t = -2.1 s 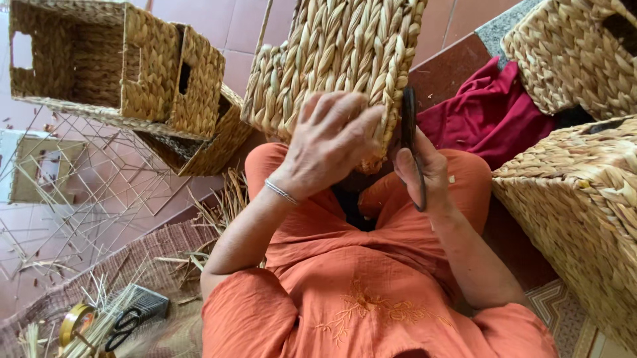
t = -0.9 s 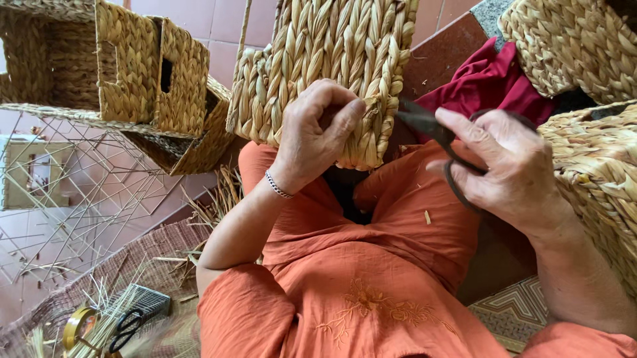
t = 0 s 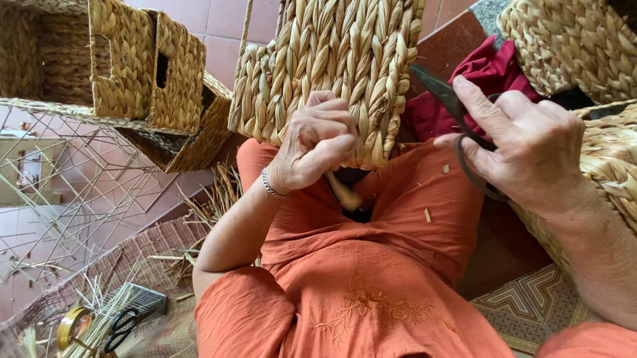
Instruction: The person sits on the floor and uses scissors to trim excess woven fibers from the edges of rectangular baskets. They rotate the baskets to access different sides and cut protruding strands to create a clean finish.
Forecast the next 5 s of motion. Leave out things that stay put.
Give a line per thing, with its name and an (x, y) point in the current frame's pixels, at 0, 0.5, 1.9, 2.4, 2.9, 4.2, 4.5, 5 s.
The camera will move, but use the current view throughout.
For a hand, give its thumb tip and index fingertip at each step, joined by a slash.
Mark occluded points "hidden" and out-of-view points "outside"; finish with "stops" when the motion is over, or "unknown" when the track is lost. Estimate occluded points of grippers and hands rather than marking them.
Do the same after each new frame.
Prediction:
rectangular woven basket: (326, 72) (326, 68) (337, 54) (387, 64) (412, 69) (331, 108) (328, 109) (334, 97)
large dark metal scissors: (460, 117) (455, 144) (423, 94) (469, 132) (482, 148) (434, 187) (459, 163) (422, 98)
left hand: (347, 146)/(336, 155) (373, 112)/(370, 110) (346, 141)/(339, 122) outside/(327, 5) outside (294, 187)/(298, 178) (286, 179)/(287, 186) (289, 188)/(287, 188)
right hand: (446, 143)/(460, 84) (444, 166)/(451, 114) (394, 110)/(425, 60) (442, 144)/(469, 94) (456, 154)/(490, 110) (420, 185)/(423, 163) (439, 163)/(453, 133) (406, 103)/(403, 76)

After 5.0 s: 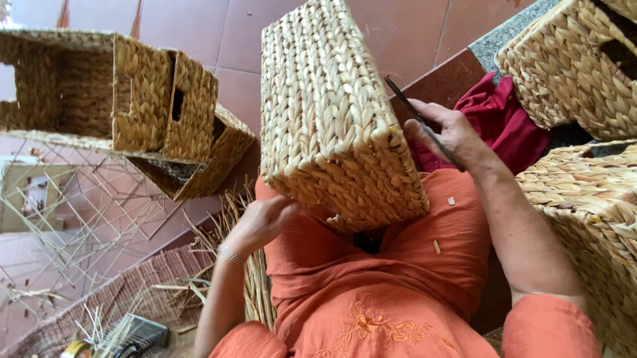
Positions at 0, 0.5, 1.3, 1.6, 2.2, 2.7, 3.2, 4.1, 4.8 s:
rectangular woven basket: (338, 119) (353, 115) (353, 112) (350, 113) (336, 114) (324, 117) (324, 118) (324, 114) (359, 71)
large dark metal scissors: (423, 121) (435, 134) (408, 88) (404, 81) (406, 73) (391, 79) (374, 79) (380, 79) (450, 84)
left hand: (293, 206)/(292, 206) (380, 78)/(364, 64) (389, 23)/(374, 33) (385, 14)/(374, 26) outside/(330, 13) (290, 64)/(292, 52) (321, 63)/(317, 69) (245, 87)/(268, 98) (307, 52)/(310, 35)
right hand: (407, 126)/(404, 100) (419, 141)/(425, 104) (392, 105)/(401, 65) (388, 92)/(395, 56) (400, 89)/(404, 54) (387, 106)/(379, 57) (381, 96)/(367, 60) (360, 90)/(373, 75) (435, 91)/(437, 86)

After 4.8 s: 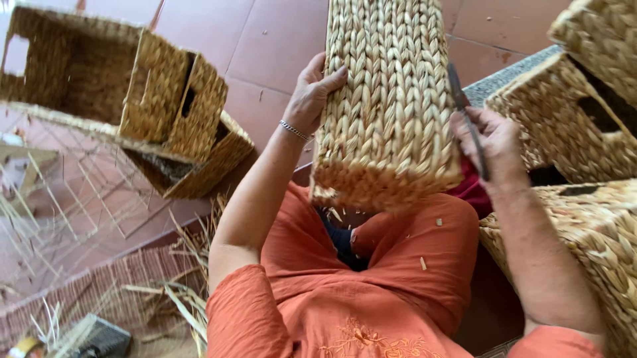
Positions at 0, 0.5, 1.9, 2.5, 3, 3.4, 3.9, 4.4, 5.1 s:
rectangular woven basket: (386, 94) (410, 101) (401, 130) (410, 130) (414, 130) (411, 132) (416, 112) (438, 92) (387, 142)
large dark metal scissors: (466, 117) (419, 183) (487, 185) (535, 160) (529, 154) (529, 153) (572, 132) (512, 151) (386, 242)
left hand: (344, 70)/(346, 55) (365, 74)/(366, 82) (378, 129)/(377, 124) (387, 181)/(383, 176) (387, 185)/(379, 183) (322, 139)/(303, 123) (298, 151)/(298, 142) (341, 169)/(343, 172) (338, 186)/(350, 168)
right hand: (453, 122)/(453, 118) (417, 172)/(410, 173) (504, 170)/(485, 171) (527, 148)/(533, 151) (516, 148)/(534, 147) (516, 148)/(532, 148) (541, 126)/(563, 124) (481, 150)/(533, 127) (360, 254)/(382, 222)

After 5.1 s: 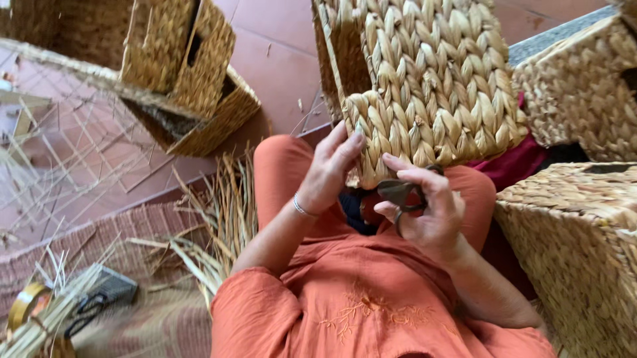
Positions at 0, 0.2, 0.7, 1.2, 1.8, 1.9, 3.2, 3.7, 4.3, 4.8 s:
rectangular woven basket: (418, 85) (414, 92) (410, 93) (408, 95) (406, 93) (406, 93) (412, 83) stops
large dark metal scissors: (408, 194) (436, 202) (431, 160) (421, 172) (418, 174) (418, 174) (400, 150) (572, 119) (529, 150) (526, 149)
left hand: (357, 135)/(369, 118) (343, 142)/(361, 127) (355, 153)/(340, 151) (336, 151)/(339, 153) (341, 150)/(339, 155) (335, 143)/(334, 148) (308, 131)/(308, 137) (325, 118)/(334, 104) (359, 124)/(344, 131) (418, 63)/(426, 48)
right hand: (379, 207)/(406, 172) (406, 202)/(426, 163) (415, 179)/(431, 132) (408, 197)/(413, 147) (408, 200)/(411, 151) (409, 201)/(411, 152) (388, 176)/(390, 122) (531, 143)/(572, 86) (502, 180)/(534, 121) (511, 180)/(531, 119)

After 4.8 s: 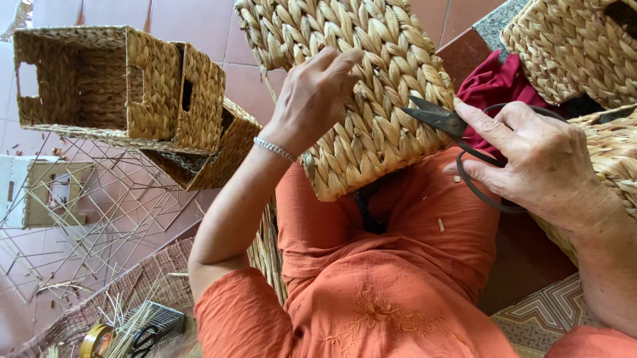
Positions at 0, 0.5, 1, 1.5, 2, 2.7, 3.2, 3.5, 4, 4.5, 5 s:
rectangular woven basket: (353, 94) (352, 89) (359, 80) (357, 86) (356, 86) (357, 87) (362, 86) (356, 90) (351, 94) stops
large dark metal scissors: (466, 134) (456, 103) (425, 44) (389, 17) outside (354, 5) outside outside outside outside outside
left hand: (353, 74)/(357, 59) (348, 56)/(347, 59) outside outside outside outside outside outside outside outside outside
right hand: (463, 166)/(461, 106) (451, 142)/(458, 79) (413, 84)/(422, 20) (376, 55)/outside (359, 37)/outside (349, 38)/outside outside outside outside outside outside

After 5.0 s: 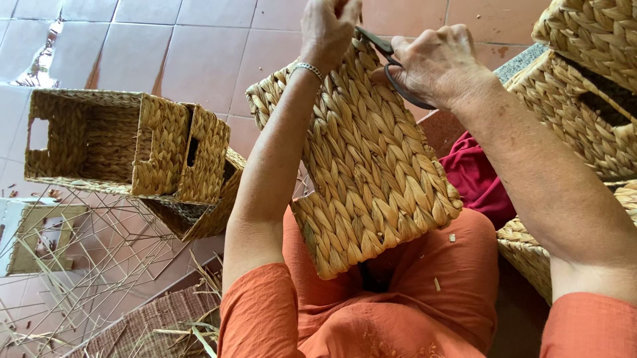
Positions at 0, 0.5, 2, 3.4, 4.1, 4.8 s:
rectangular woven basket: (360, 159) (356, 159) (294, 189) (342, 189) (338, 202) (351, 194)
large dark metal scissors: (393, 58) (466, 120) (423, 190) (371, 234) (395, 273) (385, 289)
left hand: (352, 1)/(348, 16) (257, 107)/(239, 90) (203, 269)/(205, 263) (329, 253)/(321, 219) (311, 235)/(302, 225) (326, 245)/(329, 224)
right hand: (380, 76)/(408, 56) (456, 128)/(452, 112) (415, 183)/(419, 184) (370, 259)/(351, 211) (379, 295)/(380, 243) (372, 260)/(366, 295)

